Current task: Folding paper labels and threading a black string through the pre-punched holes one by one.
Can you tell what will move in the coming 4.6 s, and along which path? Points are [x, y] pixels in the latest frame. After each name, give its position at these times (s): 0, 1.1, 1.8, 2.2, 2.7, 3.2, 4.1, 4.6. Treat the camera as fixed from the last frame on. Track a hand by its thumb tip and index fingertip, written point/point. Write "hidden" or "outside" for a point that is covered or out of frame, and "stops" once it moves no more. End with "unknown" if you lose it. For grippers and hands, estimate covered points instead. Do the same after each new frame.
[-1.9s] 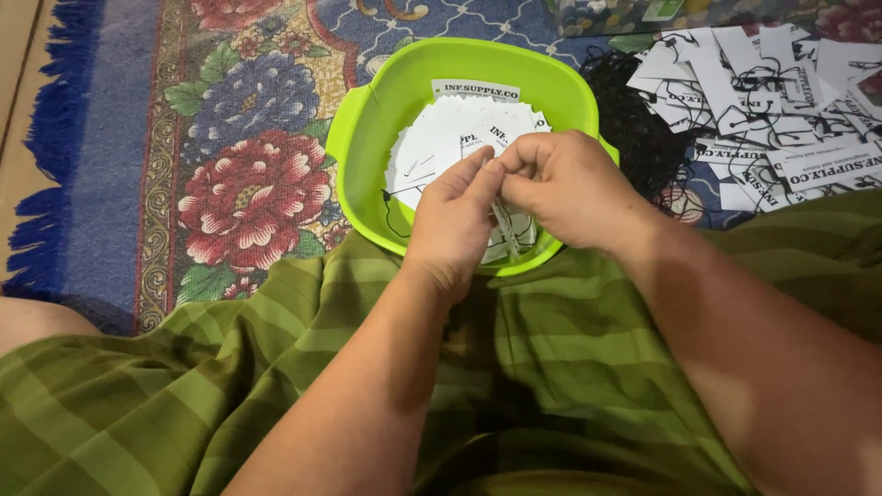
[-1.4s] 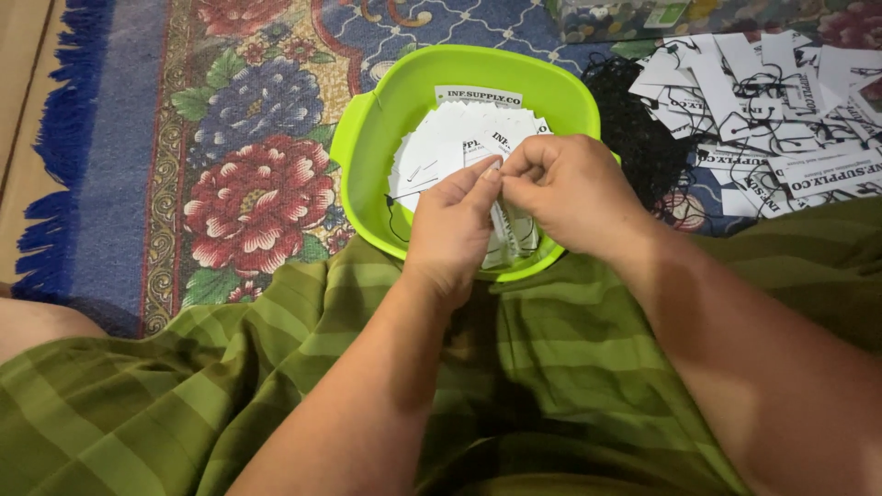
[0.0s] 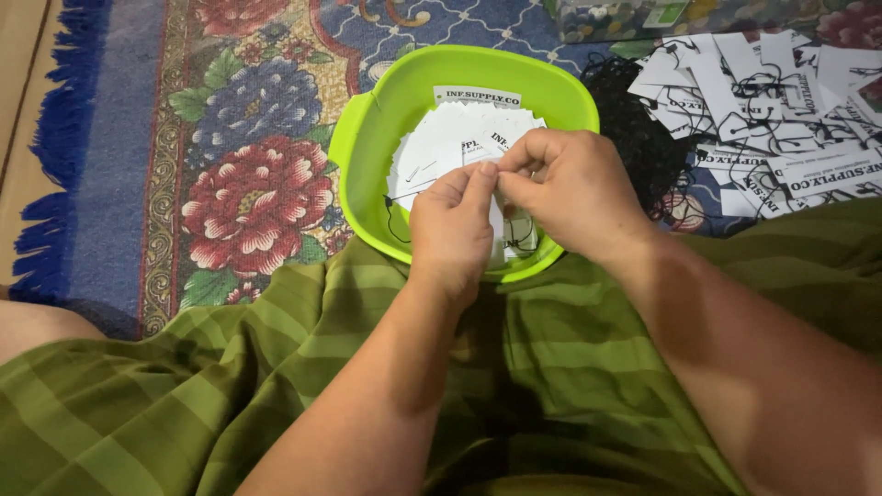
white paper label: [496, 227] [626, 85] [743, 53] [743, 53] hidden hidden hidden hidden
black string with clasp: [518, 225] [684, 78] hidden hidden hidden hidden hidden hidden
black string with clasp: hidden hidden hidden hidden [693, 104] [672, 75] [511, 191] [557, 147]
left hand: [485, 167]/[496, 169] [500, 180]/[498, 172] [511, 195]/[507, 181] [513, 193]/[509, 181] [512, 194]/[509, 182] [513, 195]/[510, 183] [494, 197]/[513, 186] [497, 181]/[514, 189]
right hand: [508, 187]/[503, 183] [678, 89]/[671, 85] [647, 146]/[641, 136] [664, 141]/[667, 113] [703, 84]/[693, 82] [669, 64]/[672, 38] [501, 202]/[481, 173] [652, 104]/[646, 99]

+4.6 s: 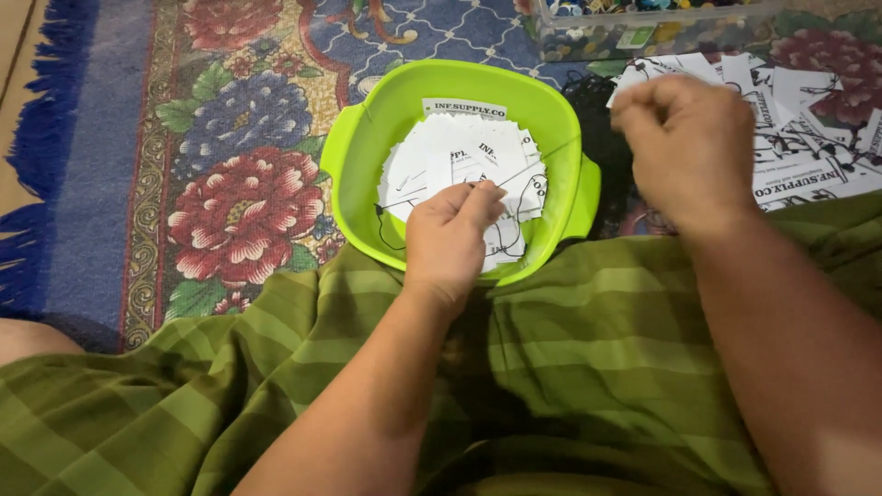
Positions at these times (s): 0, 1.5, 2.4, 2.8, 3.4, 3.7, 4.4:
black string with clasp: [540, 160] [586, 160] [538, 135] [561, 127] [516, 207] [504, 221] [486, 218]
left hand: [484, 192]/[500, 200] [587, 186]/[571, 132] [464, 186]/[474, 196] [465, 219]/[459, 199] [482, 223]/[472, 198] [445, 175]/[445, 178] [461, 199]/[467, 185]
right hand: [626, 121]/[620, 117] [616, 114]/[592, 102] [646, 105]/[620, 73] [640, 60]/[643, 56] [526, 178]/[517, 167] [501, 193]/[488, 186] [492, 200]/[479, 171]

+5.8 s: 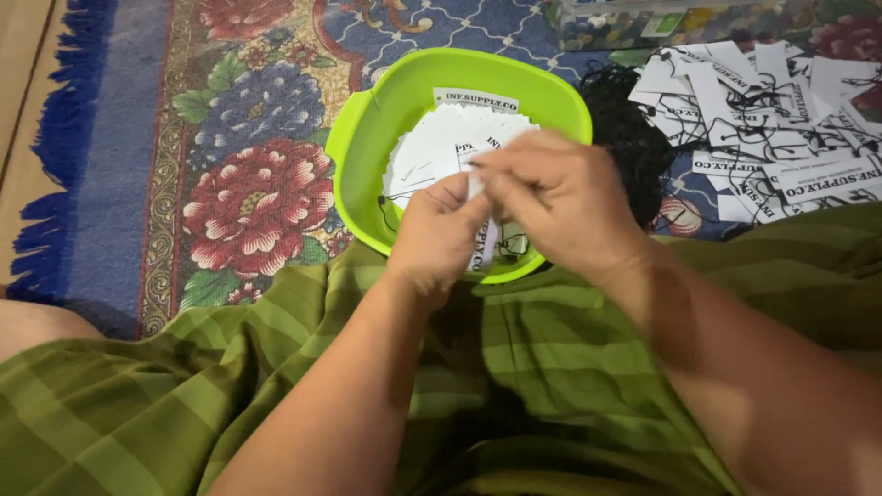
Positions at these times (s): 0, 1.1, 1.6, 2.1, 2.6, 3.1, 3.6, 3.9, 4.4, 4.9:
black string with clasp: [496, 193] [506, 217] [504, 199] [499, 199] [502, 198] [500, 203] [497, 199] [502, 213] [498, 208] [501, 198]
left hand: [490, 190]/[498, 184] [487, 162]/[506, 182] [470, 166]/[494, 187] [467, 166]/[479, 180] [476, 169]/[488, 186] [490, 170]/[504, 203] [480, 165]/[474, 166] [484, 171]/[500, 186] [471, 158]/[478, 159] [479, 166]/[493, 179]
right hand: [494, 177]/[479, 177] [496, 202]/[492, 209] [502, 189]/[500, 189] [504, 180]/[500, 183] [512, 180]/[505, 177] [495, 199]/[487, 201] [490, 185]/[490, 187] [492, 196]/[493, 201] [487, 188]/[480, 188] [504, 186]/[504, 185]

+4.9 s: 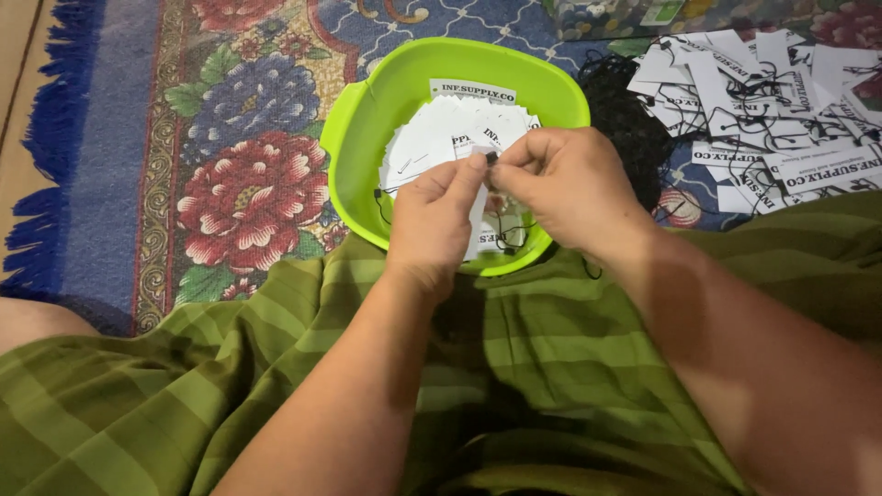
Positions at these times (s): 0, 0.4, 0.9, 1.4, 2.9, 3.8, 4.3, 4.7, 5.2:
white printed paper label: [477, 207] [503, 176] [698, 65] stops
black string with clasp: [498, 190] [512, 150] [734, 71] hidden hidden hidden hidden hidden hidden
black string with clasp: hidden hidden hidden [619, 162] [583, 120] [551, 161] [548, 196] [535, 206] [529, 208]
left hand: [475, 157]/[490, 171] [473, 153]/[483, 182] [526, 222]/[508, 215] [551, 242]/[531, 240] [471, 169]/[479, 168] [495, 194]/[474, 200] [472, 202]/[470, 170] [478, 199]/[473, 191] [487, 219]/[467, 216]
right hand: [500, 178]/[501, 177] [520, 155]/[525, 154] [728, 95]/[708, 93] [619, 142]/[630, 138] [618, 114]/[610, 98] [589, 104]/[597, 123] [533, 168]/[520, 148] [534, 179]/[524, 176] [527, 190]/[519, 187]

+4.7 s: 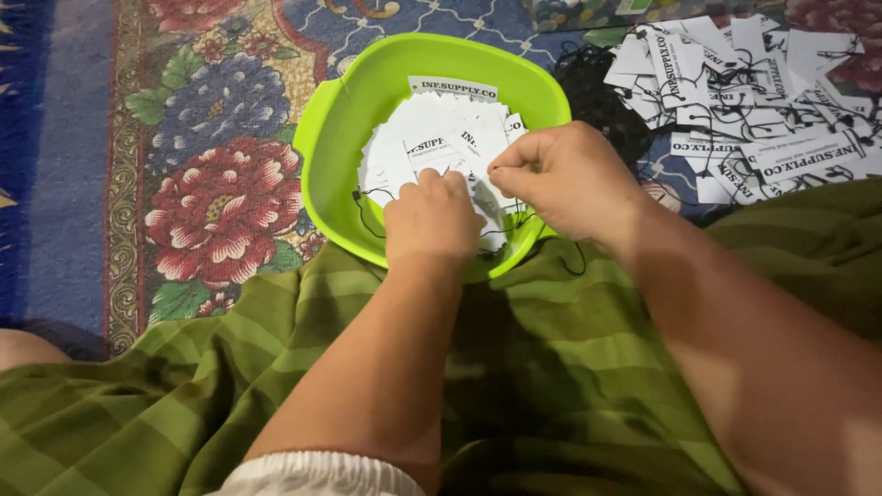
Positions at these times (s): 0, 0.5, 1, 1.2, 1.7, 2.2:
black string with clasp: [507, 209] [502, 212] [500, 209] [500, 207] [511, 176] [495, 205]
white printed paper label: hidden [479, 226] [483, 221] [482, 222] [444, 191] [462, 206]
left hand: [452, 204]/[446, 196] [462, 224]/[442, 221] [451, 222]/[451, 231] [459, 222]/[460, 235] [421, 184]/[410, 152] [450, 184]/[447, 186]
right hand: [505, 183]/[495, 180] [499, 195]/[490, 191] [501, 192]/[492, 188] [501, 189]/[492, 184] [525, 148]/[512, 140] [497, 179]/[488, 185]

